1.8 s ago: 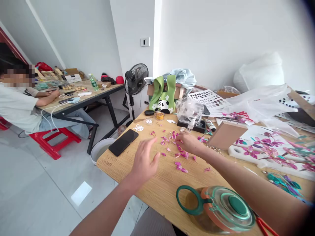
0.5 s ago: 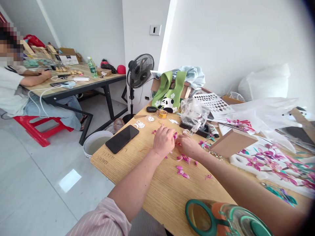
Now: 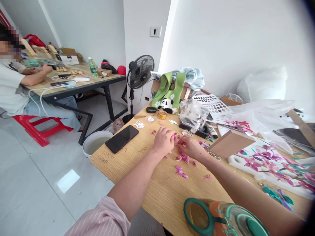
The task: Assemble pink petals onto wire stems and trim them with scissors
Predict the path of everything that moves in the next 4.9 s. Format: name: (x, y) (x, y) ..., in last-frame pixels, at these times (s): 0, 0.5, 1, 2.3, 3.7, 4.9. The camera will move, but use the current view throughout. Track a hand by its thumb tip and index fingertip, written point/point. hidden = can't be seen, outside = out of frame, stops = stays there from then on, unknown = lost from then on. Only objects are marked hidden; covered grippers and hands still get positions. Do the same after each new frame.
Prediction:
left hand: (172, 136)/(176, 133) (176, 143)/(176, 143) (175, 143)/(176, 145) (176, 138)/(174, 139) (176, 137)/(173, 138) (173, 135)/(170, 136)

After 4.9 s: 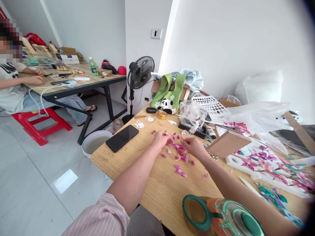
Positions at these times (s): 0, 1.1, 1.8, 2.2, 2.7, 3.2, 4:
thin gold wire stem: (175, 138) (171, 136) (173, 136) (180, 140) (192, 133) (265, 164) hidden
left hand: (172, 135)/(170, 136) (171, 134)/(169, 136) (170, 135)/(169, 137) (173, 136)/(172, 136) (179, 135)/(180, 126) (274, 181)/(287, 177) unknown
right hand: (181, 141)/(183, 147) (174, 144)/(172, 147) (180, 140)/(177, 143) (185, 142)/(185, 143) (209, 148)/(203, 139) (280, 192)/(245, 144) unknown

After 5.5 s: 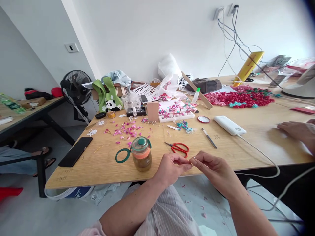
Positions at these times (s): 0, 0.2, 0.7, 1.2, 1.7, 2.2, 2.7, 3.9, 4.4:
red-handled scissors: (177, 147) (177, 147) (176, 148) (204, 169) (196, 182) (195, 181) (196, 180) (198, 157) (185, 149)
thin gold wire stem: (178, 151) (177, 149) (168, 143) (167, 143) (166, 144) (166, 145) stops
left hand: (196, 166)/(193, 165) (192, 164)/(190, 164) (182, 155)/(180, 158) (180, 155)/(179, 157) (179, 156)/(178, 158) (181, 158)/(180, 159) (182, 159)/(181, 160) (181, 162)/(182, 163) (179, 163)/(181, 164)
right hand: (190, 159)/(193, 168) (192, 158)/(190, 163) (179, 147)/(181, 152) (200, 172)/(205, 176) (191, 185)/(206, 190) (189, 181)/(203, 188) (190, 182)/(205, 188) (198, 153)/(202, 160) (180, 160)/(183, 163)

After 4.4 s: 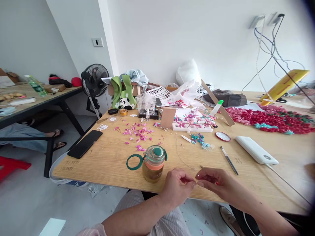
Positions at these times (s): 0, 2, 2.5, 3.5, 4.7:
pink petal: hidden (136, 135) (132, 136) (135, 133) (135, 126)
right hand: (197, 181)/(199, 185) (139, 137)/(138, 139) (135, 139)/(134, 140) (138, 136)/(137, 139) (132, 126)/(138, 131)

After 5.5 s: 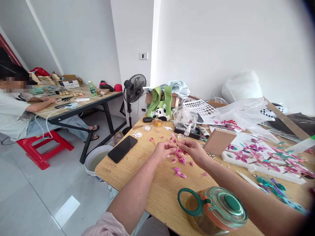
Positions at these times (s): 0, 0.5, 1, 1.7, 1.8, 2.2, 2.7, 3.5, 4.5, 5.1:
thin gold wire stem: (177, 147) (177, 148) (177, 148) (176, 147) (176, 147) (177, 147) (177, 147) (177, 145) (178, 140) (175, 140)
pink petal: (178, 144) (180, 146) (179, 146) (181, 144) (180, 144) (182, 142) (182, 141) (182, 138) (186, 136) (177, 135)
left hand: (180, 150)/(177, 148) (180, 151)/(176, 150) (179, 150)/(176, 150) (176, 152)/(175, 152) (176, 152)/(175, 152) (176, 151)/(175, 151) (176, 150)/(174, 151) (181, 150)/(176, 152) (167, 136)/(170, 144) (173, 142)/(175, 139)
right hand: (177, 144)/(178, 148) (177, 145)/(180, 150) (178, 146)/(180, 151) (178, 144)/(182, 148) (178, 144)/(181, 148) (180, 142)/(184, 147) (179, 139)/(183, 145) (179, 138)/(183, 143) (185, 137)/(187, 140) (177, 133)/(179, 135)

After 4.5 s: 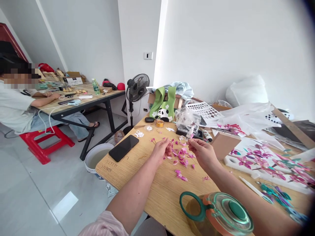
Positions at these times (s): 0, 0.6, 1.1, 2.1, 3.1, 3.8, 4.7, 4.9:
thin gold wire stem: (181, 142) (178, 142) (174, 142) (175, 144) (179, 143) (178, 145) (173, 146) (173, 146)
pink petal: (189, 138) (180, 137) (178, 135) (180, 138) (189, 138) (186, 140) (180, 142) (180, 143)
left hand: (169, 137)/(172, 145) (176, 143)/(177, 141) (175, 143)/(174, 143) (177, 146)/(174, 148) (173, 139)/(171, 151) (163, 135)/(166, 145) (166, 137)/(162, 148) (166, 138)/(162, 148)
right hand: (189, 139)/(190, 142) (180, 135)/(182, 136) (175, 139)/(177, 141) (176, 141)/(179, 144) (186, 141)/(188, 142) (183, 142)/(185, 143) (178, 145)/(182, 147) (178, 146)/(183, 148)

